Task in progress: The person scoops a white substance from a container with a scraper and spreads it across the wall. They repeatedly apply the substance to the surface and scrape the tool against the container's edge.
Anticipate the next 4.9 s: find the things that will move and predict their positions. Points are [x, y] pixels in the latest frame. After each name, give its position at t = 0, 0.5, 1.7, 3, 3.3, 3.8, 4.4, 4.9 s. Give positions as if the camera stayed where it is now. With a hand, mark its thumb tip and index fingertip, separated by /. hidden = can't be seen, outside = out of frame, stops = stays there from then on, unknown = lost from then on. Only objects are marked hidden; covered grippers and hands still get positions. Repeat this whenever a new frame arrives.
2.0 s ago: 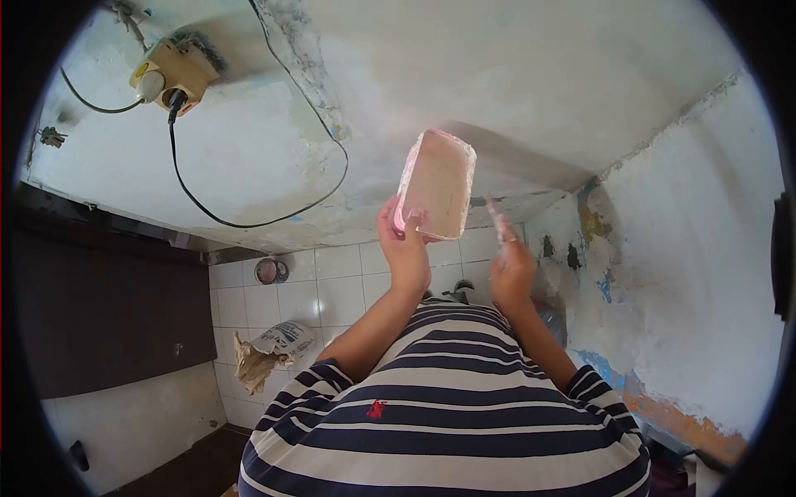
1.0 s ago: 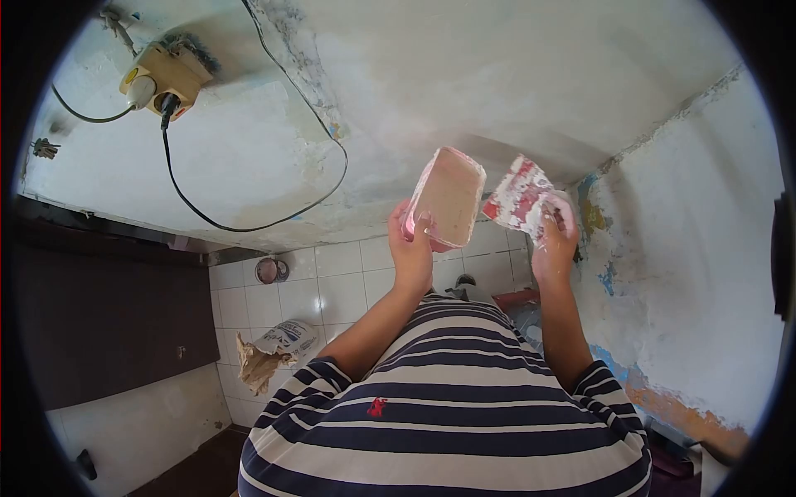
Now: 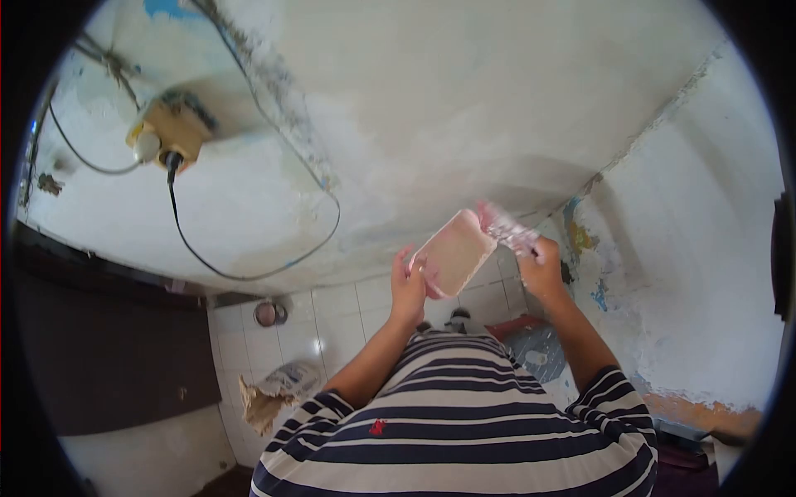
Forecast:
pink plastic container: [453, 253] [463, 236] [474, 237] [488, 237] [492, 238] [491, 240] [487, 241] [492, 236]
red plastic scraper: [509, 230] [605, 107] hidden [600, 36] hidden hidden hidden outside
left hand: [423, 259]/[414, 247] [430, 239]/[424, 233] [440, 243]/[442, 238] [457, 245]/[452, 239] [464, 245]/[456, 238] [461, 250]/[448, 240] [454, 246]/[444, 236] [460, 242]/[447, 232]
right hand: [512, 249]/[510, 232] [617, 135]/[617, 114] unknown

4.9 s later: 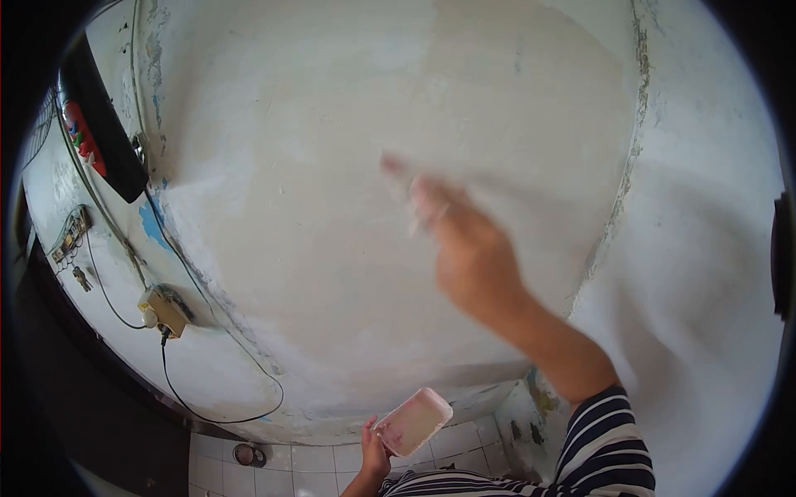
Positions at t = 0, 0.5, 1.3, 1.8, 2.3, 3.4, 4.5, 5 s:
red plastic scraper: [415, 190] [405, 251] [400, 259] [407, 300] [469, 172] [448, 92] [542, 25] [527, 108]
right hand: [438, 228]/[421, 189] [401, 281]/[393, 247] [418, 294]/[406, 261] [413, 323]/[402, 297] [459, 210]/[465, 172] [455, 128]/[456, 106] [548, 48]/[535, 14] [540, 138]/[517, 93]

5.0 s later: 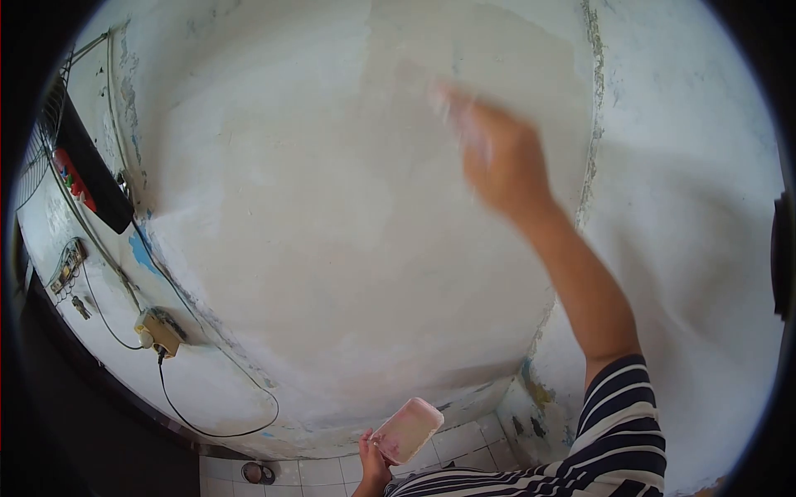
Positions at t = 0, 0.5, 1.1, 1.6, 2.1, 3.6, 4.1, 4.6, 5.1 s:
red plastic scraper: [453, 108] [411, 259] [431, 233] [477, 111] [504, 41] [427, 162] [454, 33] [469, 64] [384, 241]
right hand: [471, 134]/[440, 96] [422, 288]/[400, 270] [443, 266]/[421, 245] [488, 145]/[467, 119] [518, 70]/[499, 36] [433, 200]/[413, 175] [470, 58]/[450, 31] [486, 95]/[468, 55] [411, 242]/[384, 228]

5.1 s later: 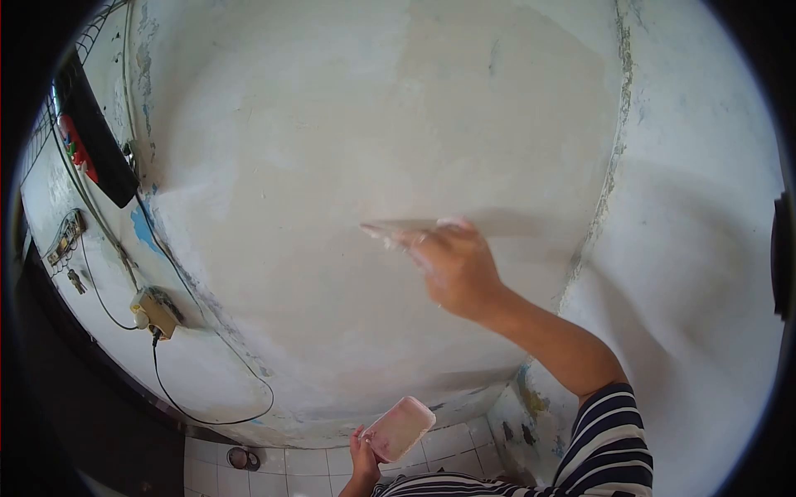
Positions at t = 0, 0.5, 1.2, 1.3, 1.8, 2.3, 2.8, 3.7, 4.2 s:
pink plastic container: [399, 429] [395, 431] [396, 434] [398, 433] [396, 418] [372, 409] [329, 426] [348, 457] [348, 464]
red plastic scraper: [405, 237] [433, 73] [426, 157] [435, 220] [443, 298] [383, 414] [390, 437] [356, 458] [352, 474]
left hand: [368, 434]/[365, 428] [362, 436]/[361, 428] [365, 439]/[361, 432] [366, 439]/[362, 432] [359, 424]/[359, 417] [349, 420]/[337, 415] [303, 440]/[293, 433] [318, 450]/[303, 435] [312, 452]/[305, 437]
right hand: [433, 241]/[408, 224] [460, 113]/[434, 83] [444, 186]/[423, 165] [454, 229]/[436, 215] [477, 306]/[463, 280] [401, 433]/[386, 417] [408, 450]/[391, 437] [363, 456]/[357, 451] [363, 478]/[351, 473]

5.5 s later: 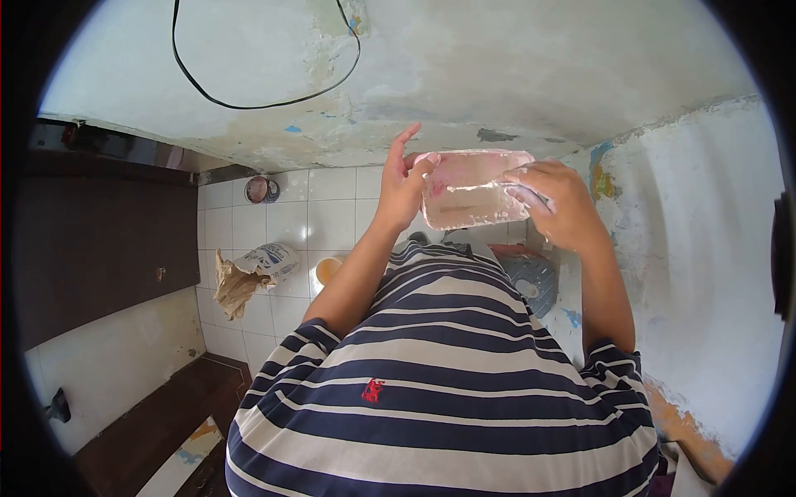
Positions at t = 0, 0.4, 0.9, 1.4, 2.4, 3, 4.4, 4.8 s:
pink plastic container: [475, 189] [473, 187] [472, 193] [475, 187] [489, 191] [533, 142] [551, 150] [552, 152]
red plastic scraper: [498, 189] [487, 194] [478, 204] [482, 207] [541, 163] [676, 109] hidden hidden
left hand: [435, 157]/[417, 129] [431, 157]/[415, 128] [433, 155]/[417, 130] [442, 150]/[445, 157] [453, 148]/[453, 164] [487, 107]/[496, 114] [518, 118]/[523, 128] [518, 121]/[521, 132]
right hand: [518, 192]/[505, 178] [506, 195]/[491, 182] [490, 207]/[480, 194] [493, 209]/[485, 197] [568, 160]/[560, 139] [688, 138]/[685, 110] unknown

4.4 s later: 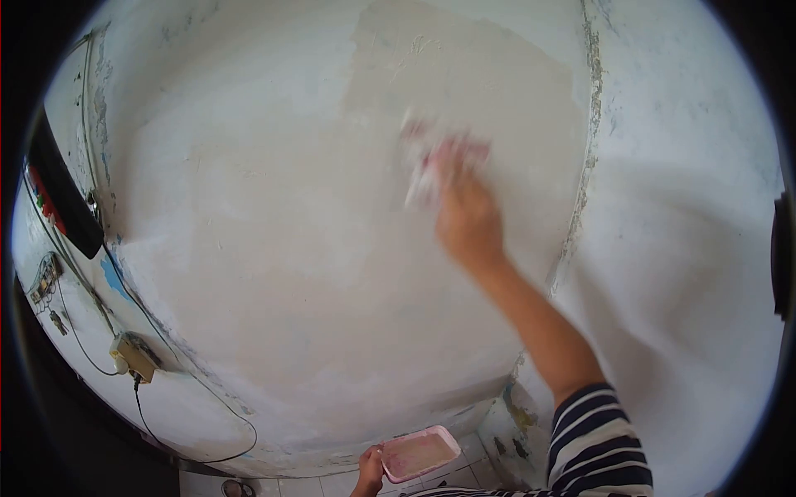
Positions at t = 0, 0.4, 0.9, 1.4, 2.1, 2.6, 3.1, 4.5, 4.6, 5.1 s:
red plastic scraper: [438, 154] [485, 42] [493, 43] [490, 73] [476, 41] [505, 104] [384, 325] [416, 72] [443, 10] [351, 249]
right hand: [448, 192]/[443, 154] [496, 81]/[480, 39] [511, 84]/[493, 41] [504, 114]/[494, 70] [501, 81]/[487, 42] [511, 127]/[492, 77] [421, 340]/[393, 320] [432, 111]/[397, 63] [453, 11]/outside [405, 278]/[364, 253]

